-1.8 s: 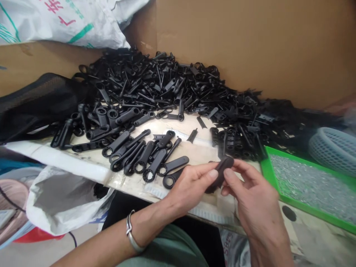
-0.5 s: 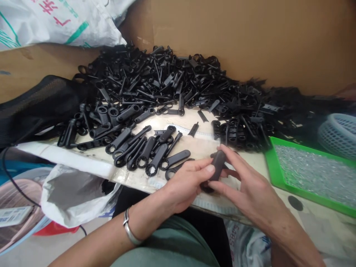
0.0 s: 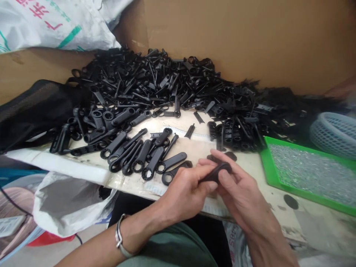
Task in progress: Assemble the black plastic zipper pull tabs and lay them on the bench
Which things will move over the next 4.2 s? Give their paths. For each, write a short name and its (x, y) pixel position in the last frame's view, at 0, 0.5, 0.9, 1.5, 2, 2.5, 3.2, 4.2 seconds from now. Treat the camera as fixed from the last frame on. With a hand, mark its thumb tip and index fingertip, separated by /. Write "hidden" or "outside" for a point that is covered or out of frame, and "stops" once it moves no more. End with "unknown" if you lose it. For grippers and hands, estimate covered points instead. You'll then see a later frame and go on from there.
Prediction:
black plastic ring-ended tab: (214, 174) (208, 174) (211, 191) (204, 174) (217, 182) (226, 189) (209, 169) (184, 165)
left hand: (216, 184)/(229, 181) (214, 184)/(224, 183) (208, 193)/(222, 195) (213, 172)/(220, 163) (205, 181)/(218, 177) (207, 186)/(217, 186) (204, 163)/(197, 150) (184, 146)/(184, 146)
right hand: (220, 169)/(214, 153) (211, 170)/(209, 163) (216, 181)/(209, 179) (209, 178)/(211, 172) (216, 185)/(212, 180) (225, 190)/(222, 187) (215, 177)/(211, 174) (224, 171)/(219, 168)

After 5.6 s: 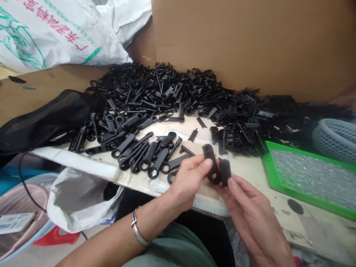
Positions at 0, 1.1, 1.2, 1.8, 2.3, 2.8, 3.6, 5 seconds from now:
black plastic ring-ended tab: (211, 164) (213, 169) (212, 169) (214, 170) (217, 176) (214, 171) (214, 170) (209, 167)
flat black plastic clip piece: (225, 172) (214, 161) (213, 162) (217, 164) (223, 171) (220, 167) (220, 167) (212, 158)
left hand: (218, 160)/(226, 165) (215, 170)/(223, 172) (216, 172)/(224, 174) (214, 177)/(226, 167) (218, 184)/(227, 177) (219, 176)/(226, 174) (216, 177)/(223, 176) (219, 165)/(224, 163)
right hand: (230, 176)/(224, 172) (220, 169)/(219, 166) (219, 169)/(218, 167) (216, 164)/(216, 153) (223, 165)/(223, 160) (218, 168)/(218, 161) (216, 167)/(213, 161) (227, 169)/(224, 160)

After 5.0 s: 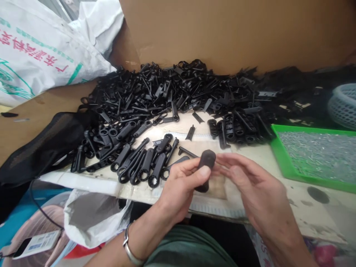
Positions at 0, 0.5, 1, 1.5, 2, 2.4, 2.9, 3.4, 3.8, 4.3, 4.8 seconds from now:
black plastic ring-ended tab: (205, 171) (210, 170) (222, 174) (229, 181) (221, 175) (219, 173) (214, 176) (197, 171) (187, 161) hidden hidden
flat black plastic clip piece: (207, 160) (210, 163) (227, 170) (236, 178) (226, 172) (224, 170) (217, 173) (201, 168) (191, 159) hidden hidden
flat black notched cover piece: (190, 133) (190, 133) (190, 133) (190, 133) (190, 133) (190, 133) (190, 133) (193, 132) (196, 131) (313, 151) hidden
left hand: (214, 168)/(221, 163) (217, 171)/(225, 166) (226, 179)/(232, 178) (230, 189)/(239, 180) (221, 181)/(230, 176) (219, 178)/(226, 174) (214, 182)/(224, 175) (194, 186)/(201, 170) (187, 174)/(190, 164) (234, 123)/(234, 124) (250, 121)/(247, 120)
right hand: (226, 169)/(222, 158) (210, 178)/(207, 179) (230, 174)/(229, 156) (236, 178)/(235, 172) (224, 169)/(222, 166) (221, 168)/(221, 166) (217, 164)/(211, 163) (188, 134)/(191, 133) (207, 133)/(200, 128) (316, 151)/(314, 139) unknown

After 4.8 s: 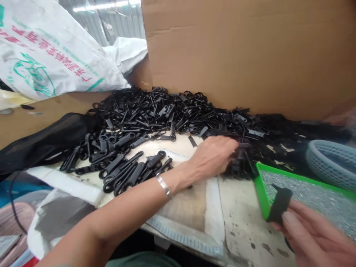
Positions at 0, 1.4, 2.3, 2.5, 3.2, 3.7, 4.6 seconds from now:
flat black notched cover piece: hidden (193, 190) (198, 194) (192, 198) (201, 162) hidden hidden
black plastic ring-ended tab: (239, 151) (194, 204) (196, 198) (191, 203) (204, 165) hidden hidden
flat black notched cover piece: (192, 141) (192, 141) (192, 141) (192, 141) (192, 141) (200, 147) (219, 165)
black plastic ring-ended tab: hidden hidden hidden hidden hidden (158, 165) (183, 181)
left hand: (233, 156)/(232, 155) (200, 198)/(207, 199) (198, 209)/(207, 204) (193, 217)/(201, 213) (173, 198)/(183, 182) (165, 171)/(168, 165) (189, 186)/(189, 181)

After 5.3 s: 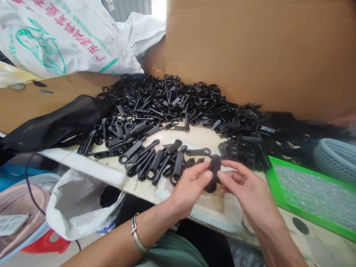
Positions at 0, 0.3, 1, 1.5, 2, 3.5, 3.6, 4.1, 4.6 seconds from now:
flat black notched cover piece: (215, 166) (215, 165) (214, 175) (266, 152) hidden hidden hidden hidden hidden
black plastic ring-ended tab: (212, 175) (211, 171) (209, 179) (265, 154) hidden hidden hidden hidden hidden
left hand: (221, 173)/(225, 163) (218, 183)/(225, 163) (210, 186)/(218, 172) (204, 189)/(215, 184) (191, 174)/(195, 174) (195, 160)/(198, 162) (194, 161)/(196, 163) (192, 162)/(193, 164) (190, 162)/(190, 165)
right hand: (216, 170)/(218, 164) (214, 171)/(215, 163) (213, 170)/(208, 168) (270, 149)/(264, 147) (242, 143)/(246, 150) (227, 126)/(219, 127) (220, 134)/(211, 135) (214, 129)/(213, 129) (220, 133)/(215, 132)

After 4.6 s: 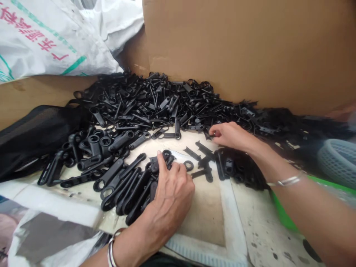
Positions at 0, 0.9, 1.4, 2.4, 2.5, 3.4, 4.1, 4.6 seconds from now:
flat black plastic clip piece: hidden (235, 203) (282, 219) (276, 231) (269, 226) (246, 221) (239, 213) (218, 213)
black plastic ring-ended tab: hidden hidden hidden (258, 211) (258, 217) (240, 225) (232, 218) (214, 216)
left hand: (182, 181)/(183, 184) (218, 198)/(212, 195) (282, 234)/(266, 233) (268, 234)/(250, 204) (271, 246)/(258, 215) (246, 241)/(244, 214) (232, 226)/(241, 218) (200, 231)/(212, 220)
right hand: (215, 140)/(210, 137) (242, 194)/(230, 194) (288, 221)/(273, 202) (291, 227)/(282, 211) (283, 223)/(276, 208) (259, 210)/(243, 185) (239, 209)/(231, 193) (216, 182)/(210, 177)

